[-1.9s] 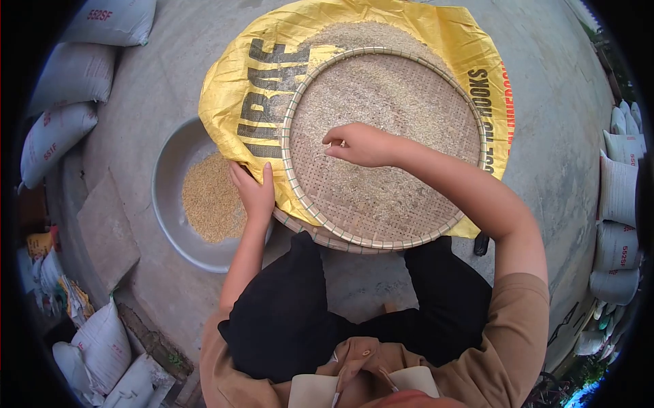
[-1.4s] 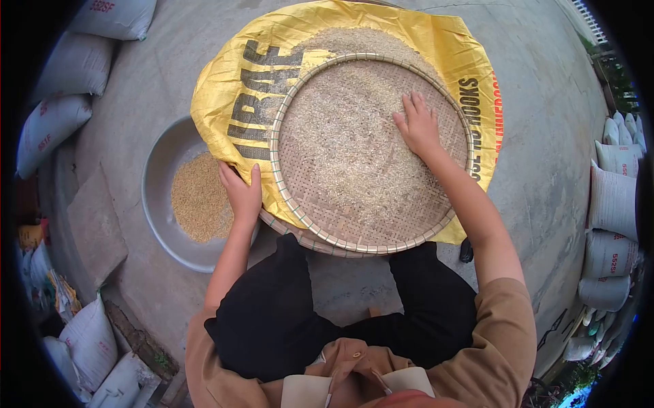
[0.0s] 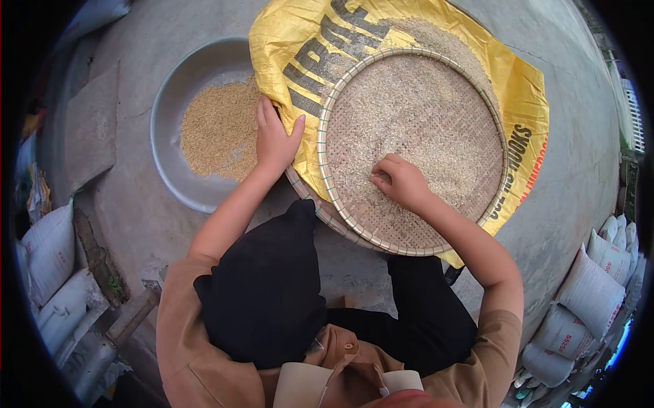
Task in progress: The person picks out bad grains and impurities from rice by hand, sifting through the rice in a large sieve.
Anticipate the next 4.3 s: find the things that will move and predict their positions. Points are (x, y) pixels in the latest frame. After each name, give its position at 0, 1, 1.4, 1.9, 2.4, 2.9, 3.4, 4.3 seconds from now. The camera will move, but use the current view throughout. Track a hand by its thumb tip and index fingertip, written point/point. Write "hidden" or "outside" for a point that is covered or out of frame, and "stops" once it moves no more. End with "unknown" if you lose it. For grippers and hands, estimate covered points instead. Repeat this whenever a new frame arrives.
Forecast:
right hand: (375, 180)/(377, 176) (391, 146)/(387, 144) (298, 119)/(287, 113) (374, 191)/(373, 183) (361, 194)/(363, 189) (373, 178)/(374, 173) (370, 167)/(359, 163) (369, 194)/(367, 188)

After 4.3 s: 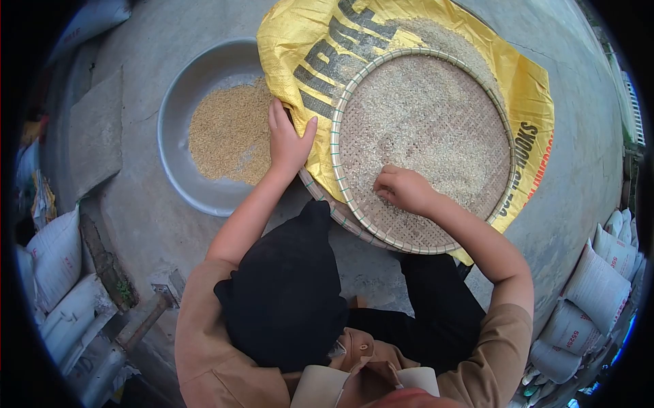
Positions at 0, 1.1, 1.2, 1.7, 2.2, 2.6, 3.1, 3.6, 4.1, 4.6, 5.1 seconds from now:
loose pale rice grains: (422, 152) (421, 151) (421, 151) (421, 151) (430, 148) (423, 148) (422, 147) (424, 146) (432, 142) (422, 147) (421, 147)
right hand: (382, 194)/(380, 188) (386, 162)/(392, 171) (386, 160)/(391, 170) (390, 157)/(397, 162) (357, 142)/(352, 136) (407, 172)/(407, 164) (394, 165)/(399, 160) (395, 163)/(400, 161) (356, 130)/(354, 131) (357, 145)/(357, 143) (360, 133)/(360, 133)

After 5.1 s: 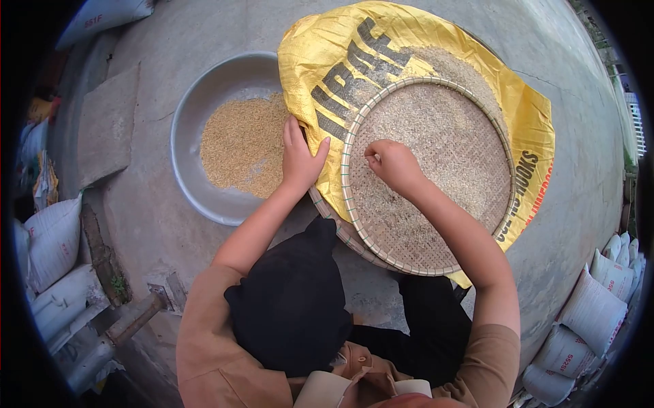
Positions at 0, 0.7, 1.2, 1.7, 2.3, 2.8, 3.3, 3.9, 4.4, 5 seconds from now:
loose pale rice grains: (426, 173) (426, 174) (427, 172) (427, 173) (425, 173) (428, 183) (429, 178) (436, 182) stops
right hand: (371, 156)/(371, 156) (362, 176)/(362, 172) (352, 148)/(352, 144) (380, 178)/(379, 174) (377, 177)/(374, 174) (370, 151)/(365, 141) (416, 183)/(417, 178) (416, 190)/(416, 185) (411, 192)/(415, 187) (422, 173)/(422, 173)

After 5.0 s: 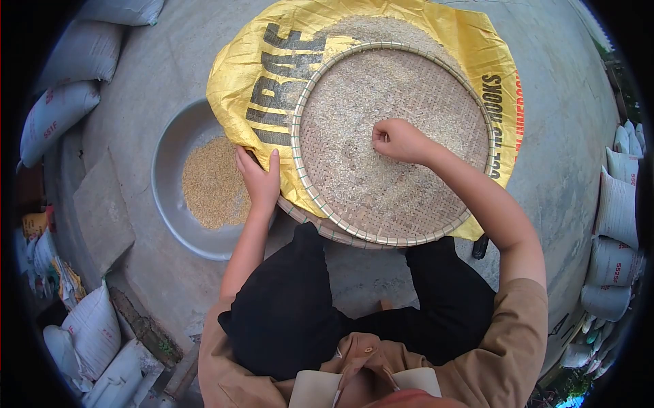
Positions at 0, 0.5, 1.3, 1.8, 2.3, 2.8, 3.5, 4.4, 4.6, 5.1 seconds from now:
loose pale rice grains: (388, 147) (388, 147) (389, 146) (387, 146) (387, 146) (387, 146) (387, 146) (391, 146) (394, 146) (402, 148)
right hand: (374, 144)/(375, 144) (356, 163)/(348, 158) (367, 177)/(367, 174) (369, 152)/(364, 147) (371, 145)/(361, 141) (370, 146)/(362, 143) (321, 133)/(312, 126) (434, 141)/(440, 128) (415, 154)/(421, 128) (470, 169)/(468, 157)

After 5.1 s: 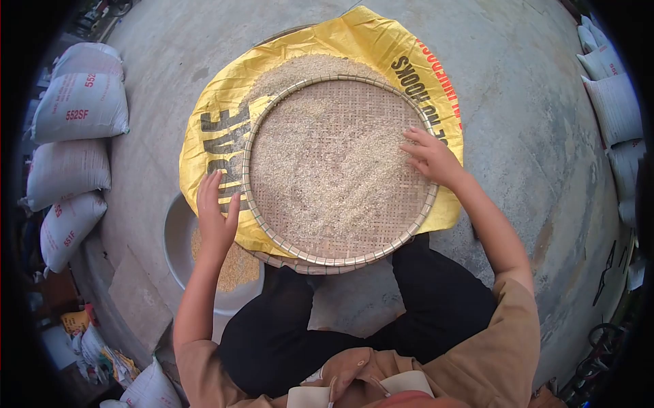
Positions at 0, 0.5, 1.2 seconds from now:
left hand: (233, 197)/(209, 178) (346, 197)/(352, 185) (271, 198)/(267, 180)
right hand: (410, 162)/(402, 152) (414, 171)/(416, 167) (406, 171)/(409, 168)

